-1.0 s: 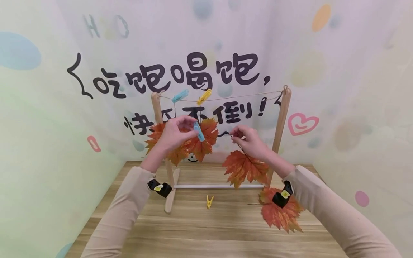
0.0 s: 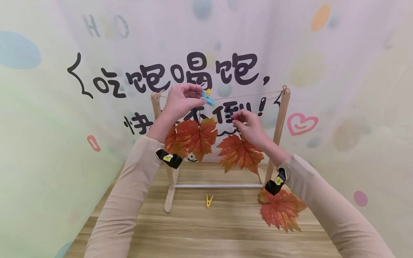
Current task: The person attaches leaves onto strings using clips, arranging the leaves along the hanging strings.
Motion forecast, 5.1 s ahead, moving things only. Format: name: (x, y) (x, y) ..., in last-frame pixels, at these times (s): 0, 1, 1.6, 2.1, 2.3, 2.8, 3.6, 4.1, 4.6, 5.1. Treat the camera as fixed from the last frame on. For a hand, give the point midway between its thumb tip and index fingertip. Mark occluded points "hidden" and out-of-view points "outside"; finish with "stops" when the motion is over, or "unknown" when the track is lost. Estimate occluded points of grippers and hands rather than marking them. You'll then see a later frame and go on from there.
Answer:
blue clothespin: (208, 99) (214, 90) (220, 91) (223, 93) (223, 94) stops
red-orange maple leaf: (240, 153) (232, 142) (230, 141) stops
left hand: (203, 96) (211, 86) (217, 88) (218, 89) (218, 90) (219, 90) (219, 89) (216, 85) (211, 103) (208, 138)
right hand: (232, 119) (227, 107) (229, 106) (230, 105) (228, 106) (228, 106) (228, 107) (231, 109) (241, 128) (243, 163)

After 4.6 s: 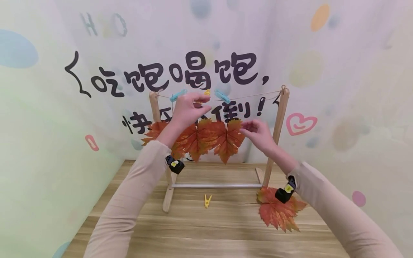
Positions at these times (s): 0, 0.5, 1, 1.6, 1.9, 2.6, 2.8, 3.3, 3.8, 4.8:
red-orange maple leaf: (279, 209) (279, 209) (279, 209) (279, 209) (279, 209) (280, 207) (279, 214) (262, 227) (255, 230) (256, 232)
left hand: (210, 103) (206, 138) (206, 162) (206, 180) (207, 187) (204, 195) (204, 197) (208, 196) (210, 199) (209, 192)
right hand: (240, 128) (241, 163) (246, 185) (248, 199) (248, 202) (246, 206) (244, 204) (236, 201) stops

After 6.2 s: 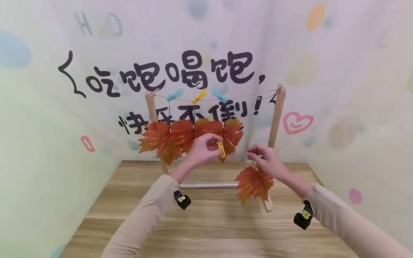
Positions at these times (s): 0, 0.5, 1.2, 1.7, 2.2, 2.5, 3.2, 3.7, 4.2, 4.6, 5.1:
yellow clothespin: (221, 149) (230, 134) (233, 107) (232, 93) (236, 89) (237, 87) (245, 89) (246, 90) stops
red-orange maple leaf: (254, 183) (254, 172) (252, 148) (247, 144) (251, 139) (252, 139) (252, 138) (251, 138) stops
left hand: (221, 146) (228, 132) (231, 106) (229, 90) (233, 88) (232, 86) (240, 87) (241, 87) stops
right hand: (247, 154) (248, 142) (251, 117) (247, 112) (251, 106) (251, 106) stops

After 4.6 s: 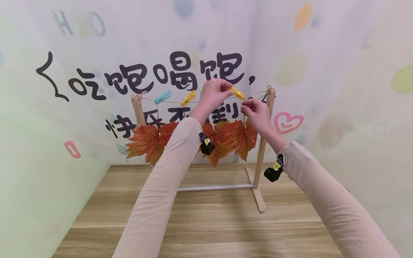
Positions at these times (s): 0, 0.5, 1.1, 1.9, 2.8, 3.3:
left hand: (232, 90) (233, 90) (232, 90) (232, 89) (210, 100) (188, 129)
right hand: (241, 105) (240, 105) (241, 105) (241, 106) (248, 132) (251, 149)

